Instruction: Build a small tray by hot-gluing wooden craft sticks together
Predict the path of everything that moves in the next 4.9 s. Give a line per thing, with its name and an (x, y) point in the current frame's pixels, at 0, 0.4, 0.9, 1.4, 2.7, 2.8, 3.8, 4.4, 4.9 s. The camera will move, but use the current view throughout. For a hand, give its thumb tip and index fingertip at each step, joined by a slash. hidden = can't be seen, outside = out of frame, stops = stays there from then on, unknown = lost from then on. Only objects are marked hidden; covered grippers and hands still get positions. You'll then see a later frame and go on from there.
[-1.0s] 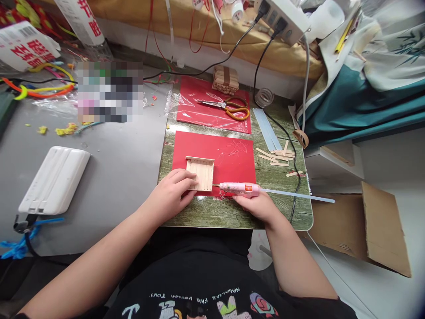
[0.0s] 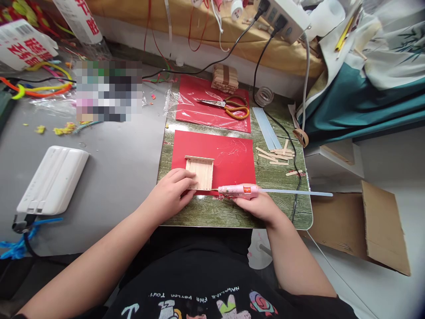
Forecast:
pink hot glue gun: (240, 190) (247, 188) (241, 193) (241, 192) (256, 177) stops
wooden craft stick: hidden hidden hidden hidden hidden hidden (217, 197) (214, 194) (217, 184)
left hand: (194, 190)/(198, 187) (194, 189)/(197, 187) (194, 189)/(197, 187) (194, 189)/(198, 187) (195, 189)/(197, 187) (194, 189)/(197, 187) (206, 214)/(212, 195) (214, 210)/(215, 176) (212, 191)/(222, 167)
right hand: (234, 199)/(223, 190) (237, 198)/(228, 187) (233, 202)/(230, 197) (234, 202)/(227, 195) (280, 168)/(278, 165) (282, 167)/(280, 163) (220, 212)/(223, 213) (220, 216)/(219, 209) (224, 186)/(223, 191)

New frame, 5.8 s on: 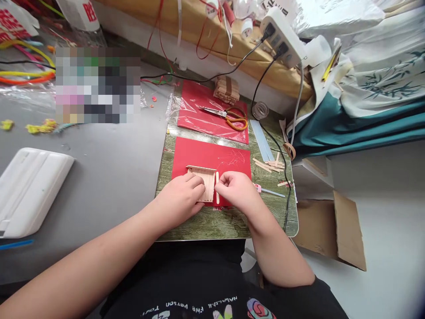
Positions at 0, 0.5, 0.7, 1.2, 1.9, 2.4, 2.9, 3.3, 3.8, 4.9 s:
left hand: (202, 199)/(199, 199) (201, 197)/(200, 198) (201, 197)/(199, 199) (201, 197)/(198, 198) (201, 197)/(198, 198) (201, 197)/(199, 197) (201, 197)/(199, 198) (200, 197)/(198, 198) (201, 197)/(198, 198) (211, 202)/(208, 193)
right hand: (221, 187)/(224, 190) (219, 186)/(222, 189) (219, 186)/(222, 189) (218, 186)/(222, 190) (218, 186)/(222, 190) (218, 186)/(222, 190) (217, 186)/(221, 190) (217, 186)/(221, 190) (217, 184)/(222, 189) (218, 206)/(219, 187)

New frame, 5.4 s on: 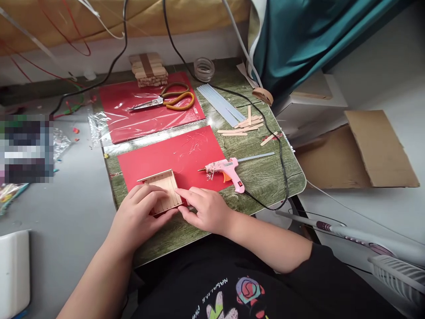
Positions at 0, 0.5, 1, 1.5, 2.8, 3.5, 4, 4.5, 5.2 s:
wooden craft stick: (177, 187) (177, 187) (178, 186) (177, 188) (175, 188) (175, 187) (173, 173) (166, 176) (166, 177)
wooden craft stick: hidden hidden hidden hidden hidden (228, 135) (234, 131) (217, 159) (199, 196)
left hand: (173, 208)/(168, 199) (173, 208)/(168, 197) (171, 217)/(149, 173) (165, 212)/(148, 174) (163, 215)/(148, 176) (158, 212)/(144, 175) (164, 210)/(141, 173) (160, 218)/(142, 179) (167, 215)/(184, 206)
right hand: (182, 207)/(175, 191) (183, 208)/(176, 189) (185, 208)/(182, 195) (186, 208)/(181, 198) (183, 208)/(175, 195) (239, 138)/(235, 134) (242, 131)/(240, 132) (218, 167)/(217, 164) (202, 205)/(199, 199)

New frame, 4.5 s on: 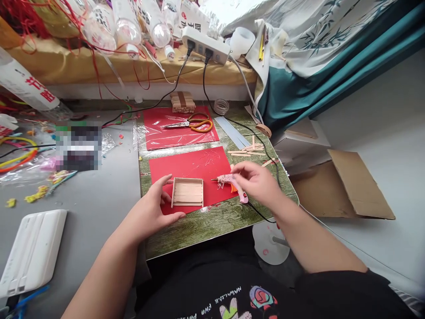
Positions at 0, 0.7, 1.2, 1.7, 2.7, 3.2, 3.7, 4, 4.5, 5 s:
pink hot glue gun: (232, 181) (232, 181) (232, 181) (232, 181) (234, 180) (238, 179) (239, 181) (237, 185) (237, 189) (233, 188)
wooden craft stick: (232, 169) (213, 198) (206, 210) (204, 188) (203, 209) (201, 224) (191, 220) (191, 197) (196, 199) hidden
left hand: (181, 212)/(171, 178) (187, 210)/(201, 205) (200, 213)/(204, 208) (199, 198)/(195, 205) (197, 214)/(197, 215) (191, 222)/(197, 222) (191, 213)/(191, 210) (193, 200)/(188, 196) (192, 207)/(193, 211) (189, 208)/(193, 199)
right hand: (233, 175)/(232, 173) (216, 205)/(214, 200) (217, 210)/(209, 210) (244, 191)/(245, 186) (241, 193)/(243, 191) (243, 193)/(246, 185) (237, 194)/(236, 183) (233, 196)/(234, 189) (227, 195)/(226, 195) (221, 194)/(224, 194)

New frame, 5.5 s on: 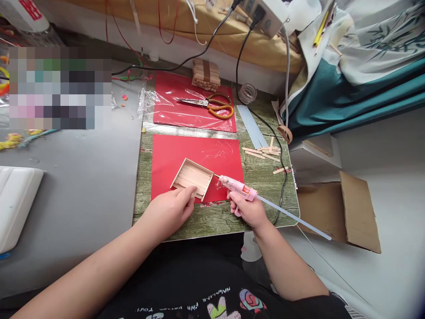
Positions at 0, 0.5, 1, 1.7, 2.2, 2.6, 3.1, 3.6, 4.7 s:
right hand: (228, 192)/(229, 196) (229, 192)/(230, 198) (228, 191)/(231, 200) (228, 193)/(232, 201) (228, 192)/(232, 200) (229, 191)/(232, 201) (228, 192)/(232, 200) (228, 192)/(232, 201) (228, 194)/(233, 204)

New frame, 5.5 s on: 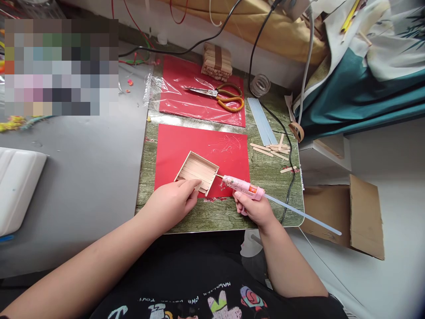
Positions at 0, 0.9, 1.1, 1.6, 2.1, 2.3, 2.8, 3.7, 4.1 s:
right hand: (233, 192)/(235, 198) (233, 193)/(230, 192) (233, 194)/(229, 193) (233, 195)/(229, 193) (234, 192)/(235, 196) (234, 191)/(235, 197) (234, 197)/(229, 193) (233, 197)/(227, 192) (233, 196)/(229, 196)

